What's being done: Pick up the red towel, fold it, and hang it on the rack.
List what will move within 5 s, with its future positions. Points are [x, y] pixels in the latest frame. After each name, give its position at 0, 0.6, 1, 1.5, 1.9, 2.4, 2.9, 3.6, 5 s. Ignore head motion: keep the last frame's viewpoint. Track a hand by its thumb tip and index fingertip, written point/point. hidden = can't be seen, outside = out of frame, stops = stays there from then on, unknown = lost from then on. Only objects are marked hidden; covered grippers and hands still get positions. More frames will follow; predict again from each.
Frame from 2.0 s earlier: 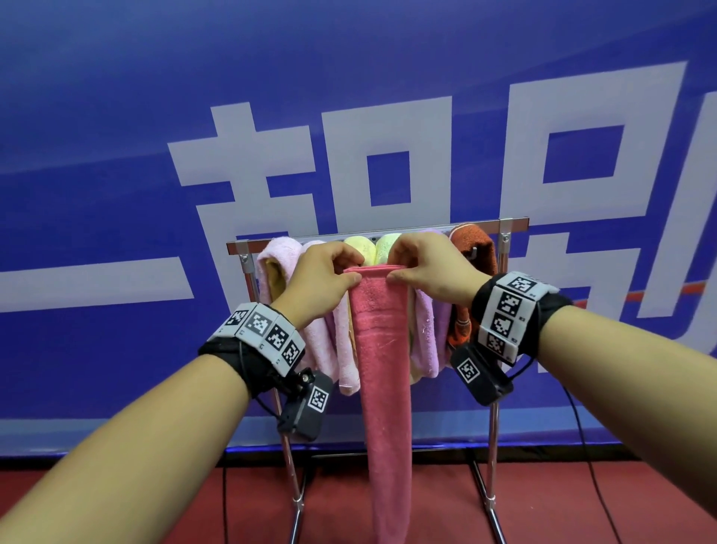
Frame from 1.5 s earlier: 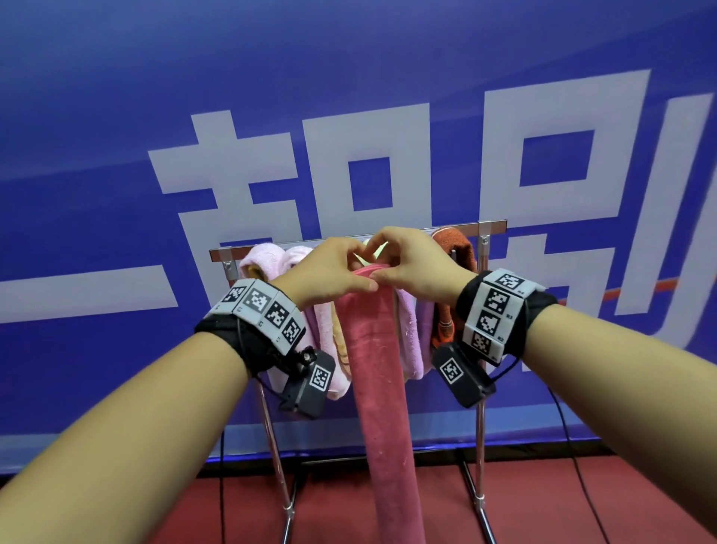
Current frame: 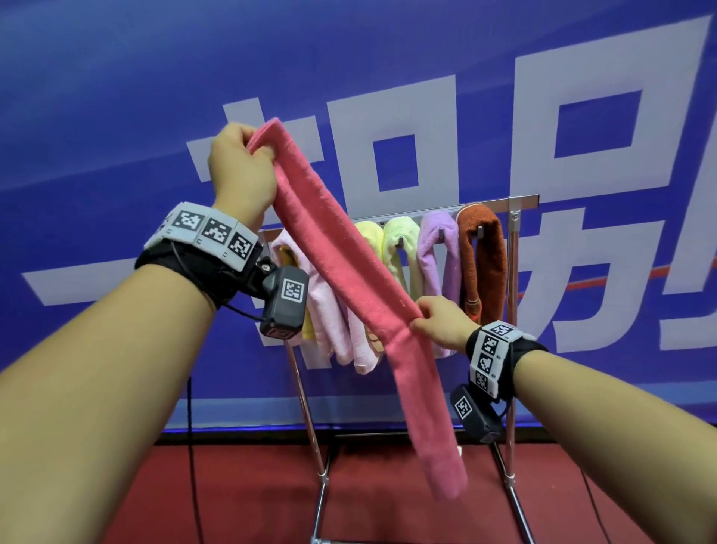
pinkish-red towel: [381, 305] [410, 322] [416, 327] [422, 331] [430, 284] [406, 290] [386, 280] [389, 286] [385, 289]
left hand: [266, 141]/[266, 141] [317, 318]/[312, 315] [387, 283]/[379, 270] [402, 295]/[422, 281] [372, 253]/[370, 258] [359, 241]/[361, 240] [344, 229]/[343, 228] [352, 232]/[354, 231] [369, 234]/[382, 224]
right hand: [416, 326]/[420, 326] [428, 247]/[419, 237] [406, 238]/[399, 229] [421, 237]/[415, 229] [417, 251]/[402, 264] [399, 225]/[386, 225] [377, 218]/[366, 216] [381, 228]/[376, 225] [390, 252]/[386, 234]

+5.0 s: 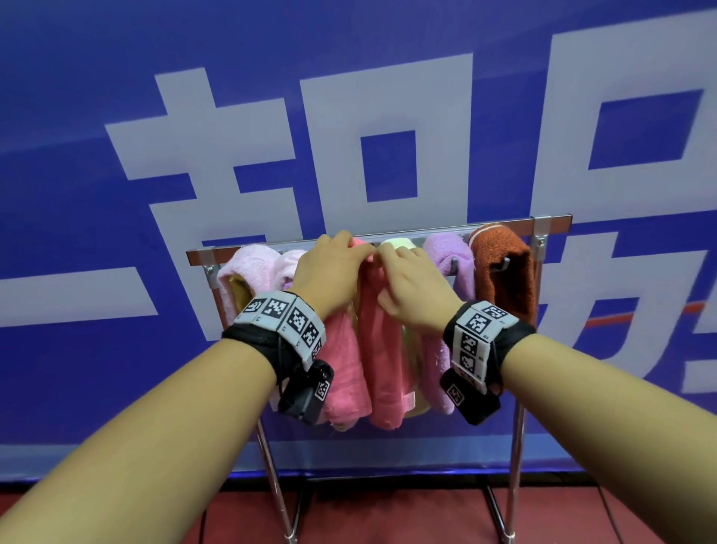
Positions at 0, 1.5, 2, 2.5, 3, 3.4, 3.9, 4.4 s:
pinkish-red towel: [375, 342] [371, 345] [374, 343] [375, 340] [362, 339] [342, 342] [372, 303] [340, 359]
left hand: [355, 264]/[372, 249] [364, 276]/[369, 260] [369, 275]/[372, 270] [372, 272]/[373, 272] [343, 267]/[358, 241] [326, 278]/[326, 262] [318, 287]/[328, 262] [331, 298]/[333, 264]
right hand: [383, 290]/[377, 265] [406, 288]/[411, 296] [399, 287]/[401, 287] [425, 303]/[419, 303] [389, 298]/[375, 296] [349, 343]/[351, 333] [345, 351]/[334, 331] [375, 321]/[373, 318]

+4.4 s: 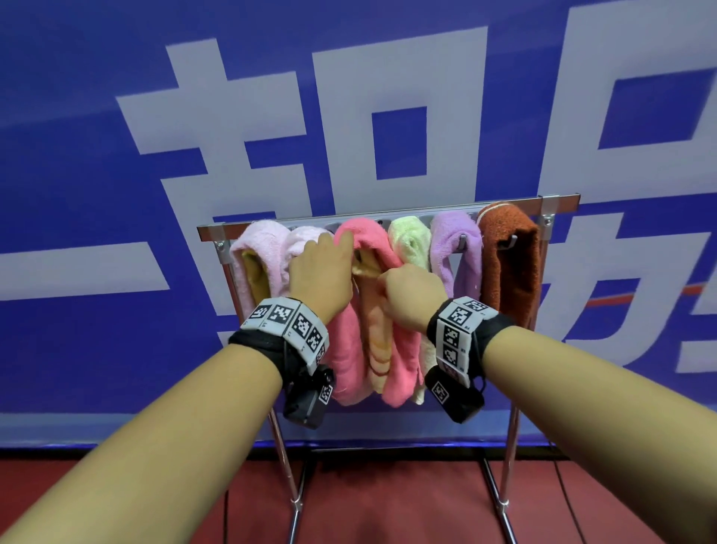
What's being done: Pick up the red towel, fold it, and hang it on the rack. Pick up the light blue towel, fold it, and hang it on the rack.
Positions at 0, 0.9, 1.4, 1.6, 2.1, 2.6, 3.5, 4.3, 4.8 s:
pinkish-red towel: [350, 331] [382, 330] [386, 310] [385, 310] [388, 300] [385, 307] [386, 326] stops
left hand: [343, 271]/[344, 239] [342, 293]/[347, 298] [347, 249]/[344, 240] [341, 232]/[339, 230] [331, 226]/[334, 220] [338, 247]/[343, 245] [396, 470]/[399, 450] outside outside
right hand: [384, 294]/[382, 292] [364, 296]/[361, 296] [376, 246]/[381, 240] [381, 225]/[379, 222] [385, 221]/[378, 213] [391, 246]/[387, 247] [427, 472]/[410, 451] outside outside

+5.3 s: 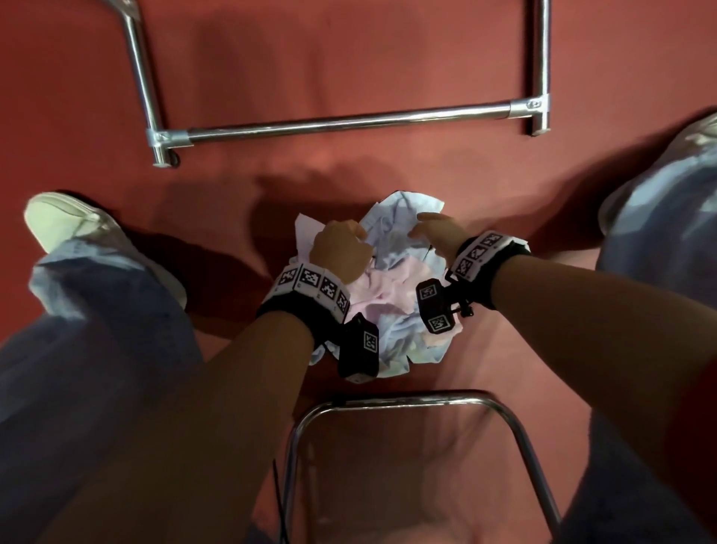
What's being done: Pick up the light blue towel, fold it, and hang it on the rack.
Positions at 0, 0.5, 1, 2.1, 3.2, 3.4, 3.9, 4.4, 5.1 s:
light blue towel: [398, 227] [398, 226] [389, 226] [444, 511] hidden hidden hidden hidden hidden

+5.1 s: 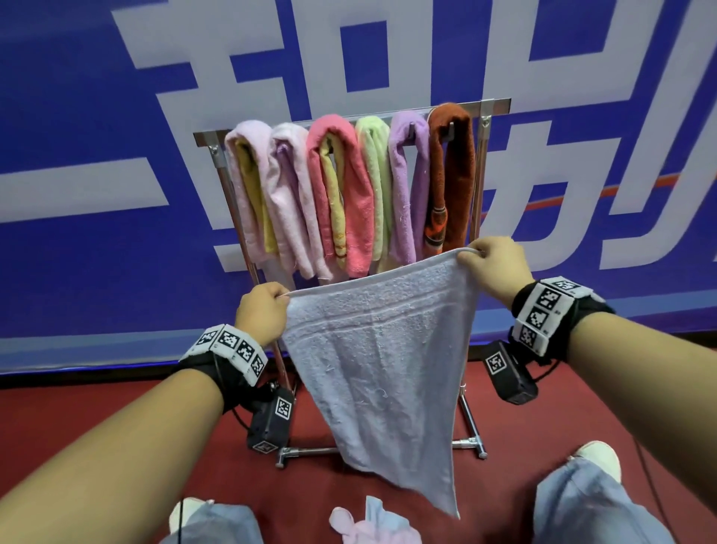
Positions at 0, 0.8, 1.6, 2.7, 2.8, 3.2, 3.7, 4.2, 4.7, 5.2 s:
light blue towel: [383, 370] [362, 404] [391, 396] [373, 382] [373, 379] [372, 376] [371, 337] [373, 278] [366, 263] [353, 262]
left hand: [283, 296]/[290, 304] [354, 291]/[362, 289] [363, 298]/[366, 276] [349, 276]/[359, 263] [341, 273]/[350, 263] [324, 263]/[335, 255] [311, 196]/[319, 176] [292, 149]/[294, 128] [285, 150]/[306, 145] [290, 147]/[309, 144]
right hand: [463, 254]/[462, 264] [383, 295]/[372, 292] [361, 284]/[371, 287] [391, 324]/[400, 319] [401, 323]/[412, 319] [416, 278]/[425, 282] [446, 227]/[460, 239] [409, 134]/[417, 142] [401, 132]/[404, 135] [396, 127]/[396, 115]

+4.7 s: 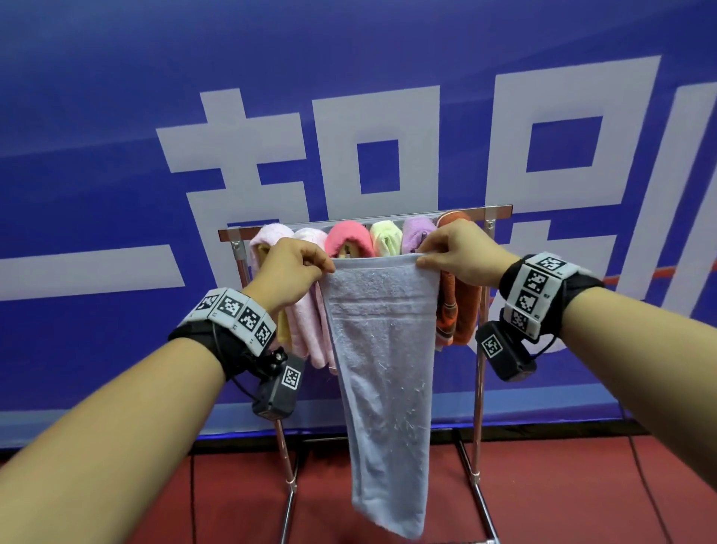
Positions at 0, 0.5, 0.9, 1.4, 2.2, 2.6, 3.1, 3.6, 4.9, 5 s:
light blue towel: [387, 387] [374, 384] [378, 395] [370, 390] [377, 388] [378, 389] [383, 394] [386, 397] [389, 391] [391, 391]
left hand: [311, 274]/[331, 271] [314, 269]/[333, 267] [334, 272]/[353, 272] [368, 273]/[364, 266] [352, 276]/[352, 263] [361, 278]/[357, 265] [363, 272]/[364, 266] [354, 272]/[359, 263] [344, 263]/[347, 253] [346, 264]/[349, 253]
right hand: [419, 260]/[421, 261] [414, 255]/[414, 245] [417, 273]/[391, 278] [363, 269]/[370, 271] [367, 265]/[368, 267] [361, 271]/[365, 273] [360, 269]/[371, 268] [380, 282]/[381, 277] [376, 260]/[402, 265] [378, 260]/[404, 267]

